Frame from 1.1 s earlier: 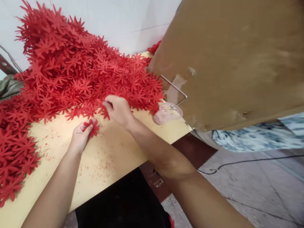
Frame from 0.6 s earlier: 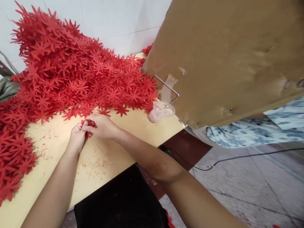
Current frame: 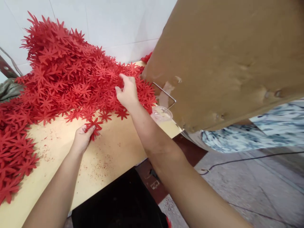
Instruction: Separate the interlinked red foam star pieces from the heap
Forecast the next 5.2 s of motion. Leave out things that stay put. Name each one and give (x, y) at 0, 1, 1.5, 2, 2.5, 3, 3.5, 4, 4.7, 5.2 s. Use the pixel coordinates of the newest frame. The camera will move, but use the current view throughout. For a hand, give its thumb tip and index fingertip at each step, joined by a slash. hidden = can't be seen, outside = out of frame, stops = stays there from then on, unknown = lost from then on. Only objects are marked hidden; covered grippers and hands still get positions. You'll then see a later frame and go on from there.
red foam star: hidden (107, 119) (101, 126) (128, 92) hidden hidden hidden hidden hidden hidden
left hand: (98, 126)/(95, 129) (98, 127)/(98, 124) (99, 127)/(94, 129) (93, 124)/(88, 125) (94, 124)/(89, 125) (96, 125)/(92, 127) (100, 125)/(97, 127) (100, 127)/(99, 128) (98, 128)/(97, 128) (102, 125)/(101, 133)
right hand: (117, 86)/(116, 77) (101, 113)/(114, 119) (97, 121)/(106, 123) (122, 88)/(124, 89) (99, 122)/(102, 125) (92, 127)/(91, 126) (116, 101)/(117, 94) (102, 118)/(103, 120) (99, 121)/(100, 121) (101, 129)/(99, 132)

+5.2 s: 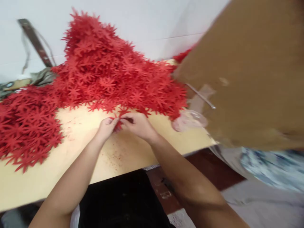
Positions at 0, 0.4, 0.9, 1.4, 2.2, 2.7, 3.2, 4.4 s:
stack of red foam stars: (118, 123) (111, 123) (58, 140) hidden hidden hidden hidden hidden
stack of red foam stars: hidden hidden hidden (83, 123) hidden hidden hidden (124, 134)
left hand: (122, 117)/(120, 125) (112, 124)/(115, 120) (61, 129)/(61, 123) (87, 116)/(82, 118) (116, 114)/(113, 103) (132, 116)/(135, 98) (120, 109)/(132, 102) (121, 122)/(128, 125)

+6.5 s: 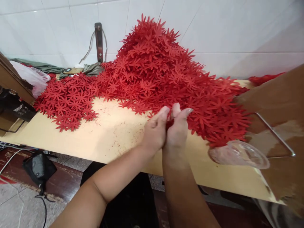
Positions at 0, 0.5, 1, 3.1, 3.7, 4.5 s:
stack of red foam stars: (169, 122) hidden hidden (150, 117) (152, 116) (139, 107)
left hand: (165, 115)/(171, 106) (181, 116)/(165, 103) (204, 119)/(179, 97) (147, 95)/(159, 104) (152, 117)/(152, 110) unknown
right hand: (190, 113)/(174, 101) (198, 116)/(163, 102) (208, 128)/(170, 100) (151, 114)/(151, 102) (161, 107)/(143, 112) (135, 108)/(138, 106)

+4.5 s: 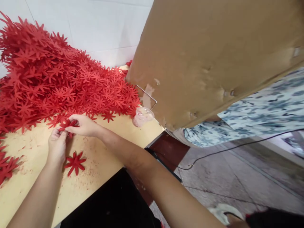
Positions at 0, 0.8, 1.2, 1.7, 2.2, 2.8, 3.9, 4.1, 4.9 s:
stack of red foam stars: (68, 127) (77, 131) (76, 131) (73, 134) (70, 131) (69, 129) (74, 130) (78, 132) (76, 132)
red foam star: hidden hidden hidden (82, 122) (83, 128) (84, 127) (88, 126) (87, 124) hidden
right hand: (65, 130)/(66, 127) (70, 133)/(74, 129) (73, 127)/(78, 126) (78, 119)/(83, 119) (74, 123)/(86, 126) (79, 127)/(85, 127) (82, 122)/(92, 128) (85, 116)/(93, 122) (107, 95)/(111, 84)

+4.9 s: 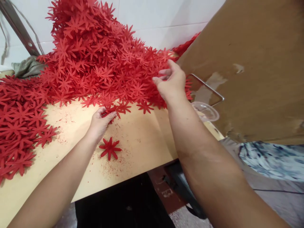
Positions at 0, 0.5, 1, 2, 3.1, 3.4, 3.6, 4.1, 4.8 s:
stack of red foam stars: (110, 113) (113, 115) (112, 115) (116, 113) stops
red foam star: hidden (120, 110) (154, 81) hidden hidden hidden hidden hidden hidden
left hand: (118, 113)/(113, 110) (121, 114)/(117, 111) (116, 110)/(114, 112) (112, 102)/(114, 111) (123, 110)/(119, 113) (123, 111)/(117, 115) (123, 107)/(116, 116) (125, 113)/(119, 116) (121, 110)/(118, 114)
right hand: (150, 78)/(160, 64) (116, 108)/(120, 111) (150, 83)/(150, 79) (141, 98)/(145, 99) (121, 105)/(122, 108) (155, 75)/(141, 90) (133, 94)/(126, 101) (120, 106)/(125, 107) (128, 104)/(130, 104)

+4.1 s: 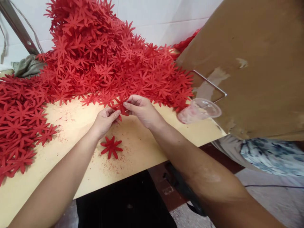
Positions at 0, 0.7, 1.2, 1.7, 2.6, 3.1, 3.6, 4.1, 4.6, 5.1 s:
thick layered red foam star: (112, 147) (112, 147) (112, 147) (112, 147) (126, 110) (122, 107) (111, 107) (104, 109) (105, 108) (114, 113)
red foam star: hidden hidden hidden hidden hidden hidden (123, 104) (120, 105) (126, 99) (139, 102)
left hand: (125, 110)/(119, 114) (121, 107)/(118, 112) (121, 106)/(117, 114) (113, 106)/(116, 106) (123, 108)/(122, 107) (119, 108)/(117, 109) (111, 106)/(107, 104) (106, 105)/(102, 104) (106, 106)/(103, 103) (112, 111)/(111, 107)
right hand: (120, 103)/(125, 105) (128, 101)/(130, 102) (118, 114)/(117, 109) (151, 85)/(156, 69) (120, 109)/(124, 110) (117, 108)/(119, 106) (125, 102)/(130, 95) (120, 109)/(118, 101) (128, 101)/(128, 99) (131, 97)/(135, 101)

